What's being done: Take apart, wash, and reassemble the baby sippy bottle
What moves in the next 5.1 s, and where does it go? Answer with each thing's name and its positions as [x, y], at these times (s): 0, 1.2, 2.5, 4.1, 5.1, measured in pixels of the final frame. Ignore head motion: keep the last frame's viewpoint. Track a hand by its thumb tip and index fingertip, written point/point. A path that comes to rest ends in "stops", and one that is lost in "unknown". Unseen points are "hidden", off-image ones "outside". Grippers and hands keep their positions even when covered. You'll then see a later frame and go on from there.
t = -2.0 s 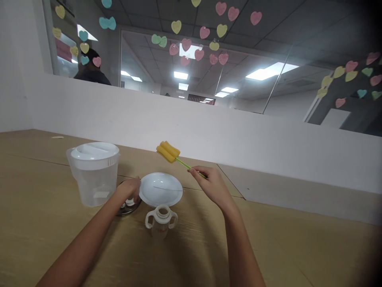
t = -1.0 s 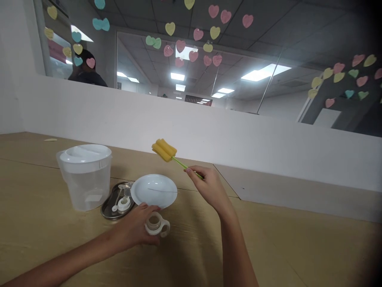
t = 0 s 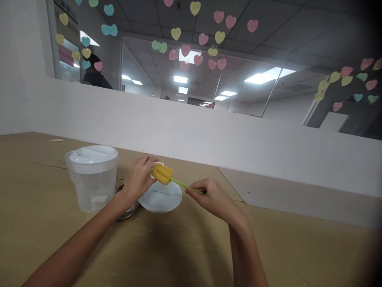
yellow sponge brush with green handle: [173, 179] [198, 160] [188, 201] hidden [190, 198]
sippy bottle body with handles: [152, 171] [139, 168] [168, 235] [164, 231] [164, 231]
thin wire straw brush: [167, 193] [167, 193] [167, 193] [162, 193] [180, 175]
clear nipple with weighted straw: [128, 191] [128, 191] [128, 191] hidden [153, 179]
left hand: [157, 172]/[159, 163] [147, 172]/[155, 171] [172, 246]/[185, 215] [125, 184]/[128, 186] [151, 178]/[151, 181]
right hand: [190, 188]/[199, 203] [217, 163]/[218, 172] [187, 192]/[188, 196] [170, 193]/[164, 192] [191, 172]/[183, 177]

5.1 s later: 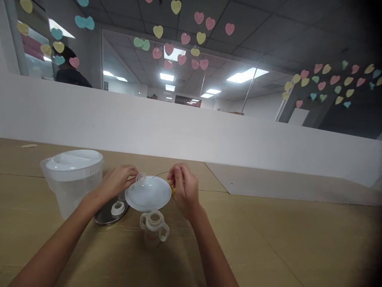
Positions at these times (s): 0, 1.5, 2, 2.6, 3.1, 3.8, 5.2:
thin wire straw brush: [162, 173] [162, 180] [151, 179] [155, 179] [169, 170] hidden hidden
clear nipple with weighted straw: [140, 179] [144, 177] [142, 178] [149, 181] [158, 174] [148, 188] [161, 188]
left hand: [138, 178]/[139, 181] [145, 179]/[148, 180] [143, 178]/[145, 179] [150, 180]/[153, 182] [154, 178]/[155, 177] [145, 186]/[148, 188] [161, 194]/[162, 199]
right hand: [175, 169]/[168, 175] [187, 183]/[179, 190] [172, 180]/[158, 182] [163, 174]/[153, 178] [183, 162]/[174, 168] [177, 165]/[174, 169] [157, 192]/[158, 188]

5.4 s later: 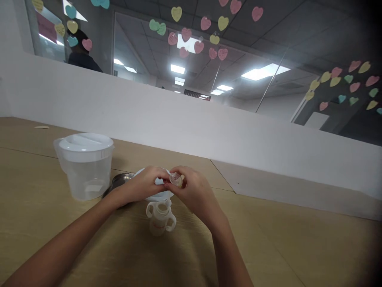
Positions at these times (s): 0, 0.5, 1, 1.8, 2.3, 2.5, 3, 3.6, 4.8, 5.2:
clear nipple with weighted straw: [175, 179] [168, 184] [172, 182] [165, 199] [160, 182] [165, 174] [173, 171] [170, 174] [161, 204] [161, 204]
white screw collar ring: [125, 195] [125, 195] [123, 185] [144, 175] [159, 182] [167, 175] [183, 173] [177, 177] [158, 209] [160, 212]
left hand: [173, 186]/[174, 190] [126, 189]/[130, 186] [120, 181]/[125, 180] [143, 169]/[141, 173] unknown
right hand: [170, 183]/[170, 180] [160, 191]/[162, 181] [164, 187]/[167, 178] [157, 203]/[165, 196] [151, 190]/[157, 177] [158, 181]/[161, 171] [165, 174]/[171, 162] [162, 184]/[171, 171] [160, 214]/[164, 200] [163, 220]/[166, 204]

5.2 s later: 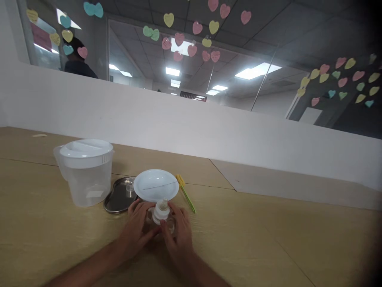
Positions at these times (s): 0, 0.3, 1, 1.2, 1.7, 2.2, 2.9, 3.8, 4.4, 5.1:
sippy bottle body with handles: [160, 222] [157, 220] [154, 219] [155, 219] [154, 217] [159, 220] stops
clear dome cap: [130, 188] [130, 188] [130, 188] [130, 188] [130, 188] [130, 188] [130, 188] [130, 188] [128, 189] [165, 205]
left hand: [157, 224]/[157, 206] [156, 222]/[152, 206] [155, 221]/[154, 203] [154, 220]/[152, 200] [153, 219]/[154, 201] [156, 224]/[157, 202] [153, 222]/[151, 197] [129, 188]/[132, 178] [130, 191]/[130, 184] [157, 214]/[164, 199]
right hand: [165, 220]/[167, 204] [160, 229]/[164, 210] [160, 239]/[157, 222] [159, 238]/[154, 222] [161, 235]/[155, 221] [159, 216]/[167, 197] [156, 216]/[162, 201] [161, 218]/[166, 201] [159, 219]/[163, 202] [160, 220]/[169, 198]

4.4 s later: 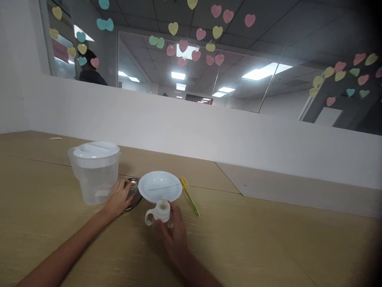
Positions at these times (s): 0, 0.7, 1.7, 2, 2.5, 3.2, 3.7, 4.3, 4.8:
clear dome cap: [133, 190] [166, 205] [163, 204] [163, 205] [163, 203] [156, 194] [157, 203] [146, 190] [152, 193]
left hand: [135, 192]/[135, 185] [159, 215]/[166, 200] [159, 212]/[161, 197] [159, 211]/[161, 197] [161, 206]/[162, 199] [152, 199]/[151, 186] [153, 195]/[155, 188] [155, 189]/[151, 182] [158, 195]/[160, 189]

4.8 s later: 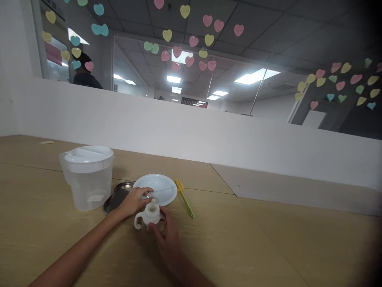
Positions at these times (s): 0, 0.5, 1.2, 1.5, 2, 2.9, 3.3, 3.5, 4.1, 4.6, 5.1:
clear nipple with weighted straw: [153, 206] [154, 207] [155, 204] [155, 205] [156, 202] [179, 173] [177, 176] [170, 182] [161, 181] [165, 181] [162, 188]
white screw collar ring: [152, 212] [153, 213] [155, 210] [154, 210] [155, 207] [175, 173] [175, 177] [168, 183] [159, 185] [163, 184] [164, 188]
left hand: [153, 197]/[155, 191] [147, 220]/[152, 201] [151, 224]/[150, 199] stops
right hand: [152, 223]/[157, 207] [153, 221]/[161, 203] [173, 188]/[171, 187] [149, 223]/[153, 192] [155, 218]/[160, 187] [168, 181]/[171, 165] [170, 181]/[172, 170] [164, 188]/[165, 176] [152, 192]/[158, 183] [160, 188]/[164, 180] [167, 190]/[158, 184]

